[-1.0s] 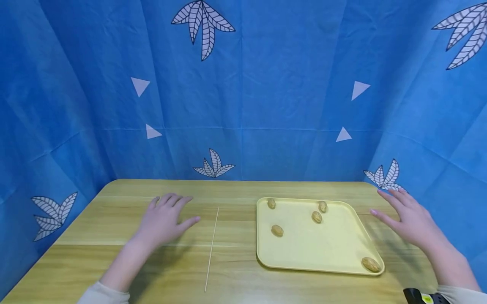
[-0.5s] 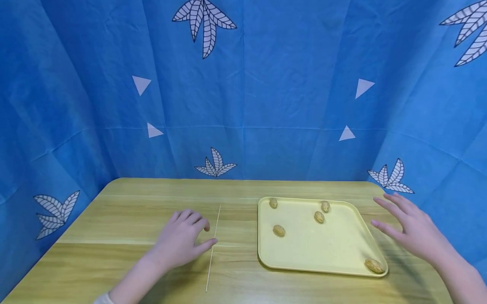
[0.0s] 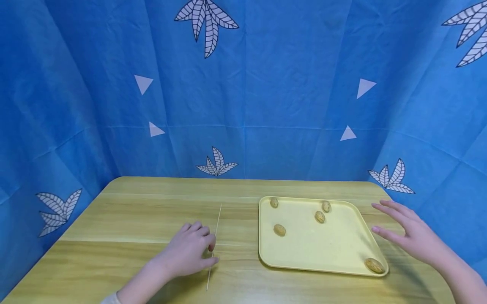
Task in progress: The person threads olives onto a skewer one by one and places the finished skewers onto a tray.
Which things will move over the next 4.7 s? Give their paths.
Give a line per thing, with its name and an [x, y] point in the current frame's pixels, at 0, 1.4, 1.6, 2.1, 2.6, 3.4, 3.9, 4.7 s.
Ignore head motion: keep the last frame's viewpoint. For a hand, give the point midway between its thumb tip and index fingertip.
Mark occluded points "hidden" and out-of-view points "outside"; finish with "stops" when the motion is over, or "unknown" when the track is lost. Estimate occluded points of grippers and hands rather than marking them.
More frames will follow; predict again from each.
thin wooden skewer: [214, 246] [222, 240] [220, 238] [215, 223] [216, 210] [226, 208] [233, 213] [248, 214]
green olive: [374, 265] [374, 265] [374, 265] [372, 265] [373, 266] [368, 242] [364, 237] [346, 226]
left hand: [216, 255] [202, 262] [199, 255] [191, 238] [184, 225] [193, 215] [200, 217] [214, 213]
right hand: [373, 215] [371, 250] [372, 255] [374, 262] [374, 261] [368, 242] [363, 239] [346, 228]

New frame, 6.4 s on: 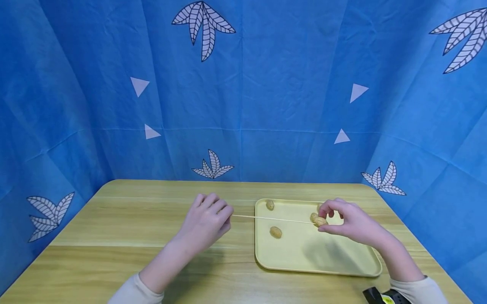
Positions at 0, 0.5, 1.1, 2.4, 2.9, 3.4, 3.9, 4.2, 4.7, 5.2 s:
thin wooden skewer: [268, 219] [269, 221] [269, 222] [265, 213] [265, 215] [269, 217] [272, 220] [273, 222] [277, 224] [281, 226]
green olive: [320, 222] [318, 224] [316, 223] [323, 216] [324, 215] [322, 215] [317, 218] [314, 218] [310, 220] [306, 222]
left hand: [229, 214] [230, 215] [232, 217] [229, 210] [227, 211] [230, 214] [231, 217] [233, 220] [237, 223] [240, 224]
right hand: [320, 224] [316, 226] [315, 225] [321, 218] [324, 216] [320, 218] [316, 220] [314, 220] [310, 222] [303, 224]

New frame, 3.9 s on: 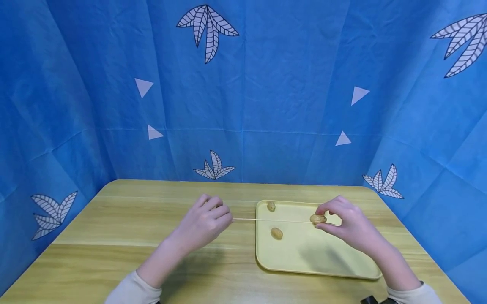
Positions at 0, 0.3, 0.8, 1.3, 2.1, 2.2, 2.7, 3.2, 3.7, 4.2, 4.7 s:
thin wooden skewer: [273, 220] [275, 222] [279, 225] [282, 227] [287, 230] [288, 231] [290, 232] [292, 234] stops
green olive: [318, 220] [315, 220] [312, 222] [307, 224] [302, 227] [301, 227] [297, 228] [292, 230] [288, 233] [284, 233] [280, 232]
left hand: [233, 217] [235, 220] [239, 223] [241, 225] [245, 229] [246, 230] [246, 231] [248, 233] stops
right hand: [317, 221] [315, 221] [311, 223] [304, 225] [299, 227] [298, 227] [296, 229] [290, 231] [287, 233] [283, 233] [279, 234]

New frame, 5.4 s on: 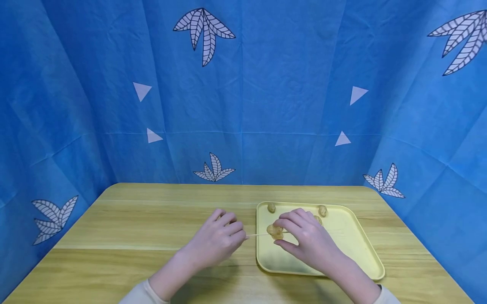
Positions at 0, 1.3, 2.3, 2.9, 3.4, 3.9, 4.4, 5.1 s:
thin wooden skewer: [288, 232] [253, 195] [251, 195] [252, 197] [250, 194] [245, 191] [247, 192] [251, 199]
green olive: [275, 230] [242, 194] [240, 195] [241, 196] [239, 194] [234, 190] [234, 191] [238, 197]
green olive: [278, 237] [278, 237] [278, 237] [277, 234] [282, 226] [297, 208] [309, 196] [312, 195]
left hand: [246, 235] [215, 204] [214, 203] [214, 205] [214, 203] [209, 199] [208, 198] [211, 201]
right hand: [276, 233] [281, 219] [279, 235] [280, 236] [286, 227] [299, 209] [309, 198] [314, 196]

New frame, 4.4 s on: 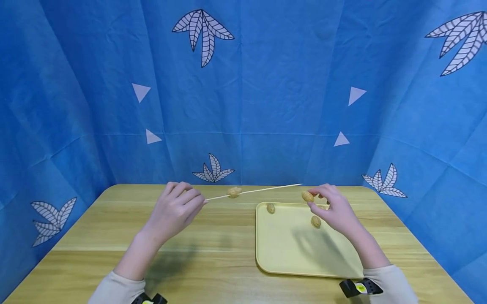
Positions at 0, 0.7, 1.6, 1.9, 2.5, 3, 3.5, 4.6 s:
thin wooden skewer: [247, 193] [251, 199] [251, 202] [250, 203] [248, 200] [250, 200] [251, 202] [255, 204]
green olive: [234, 192] [238, 197] [238, 201] [236, 201] [233, 200] [235, 202] [236, 203] [239, 206]
green olive: [308, 197] [312, 195] [308, 199] [305, 202] [304, 199] [307, 198] [304, 200] [300, 202]

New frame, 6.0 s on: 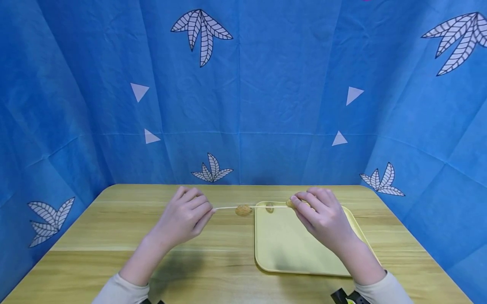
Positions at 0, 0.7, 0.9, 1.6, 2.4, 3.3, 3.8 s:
thin wooden skewer: [261, 207] [264, 208] [266, 209] [272, 213] [276, 216] [278, 221] [276, 214]
green olive: [243, 210] [248, 213] [249, 213] [255, 217] [259, 220] [261, 224] [260, 219]
green olive: [292, 203] [289, 205] [288, 205] [284, 208] [279, 211] [272, 216] [270, 210]
left hand: [215, 209] [220, 211] [221, 212] [226, 216] [229, 218] stops
right hand: [293, 202] [291, 204] [290, 204] [285, 207] [280, 209] [276, 212] [273, 210]

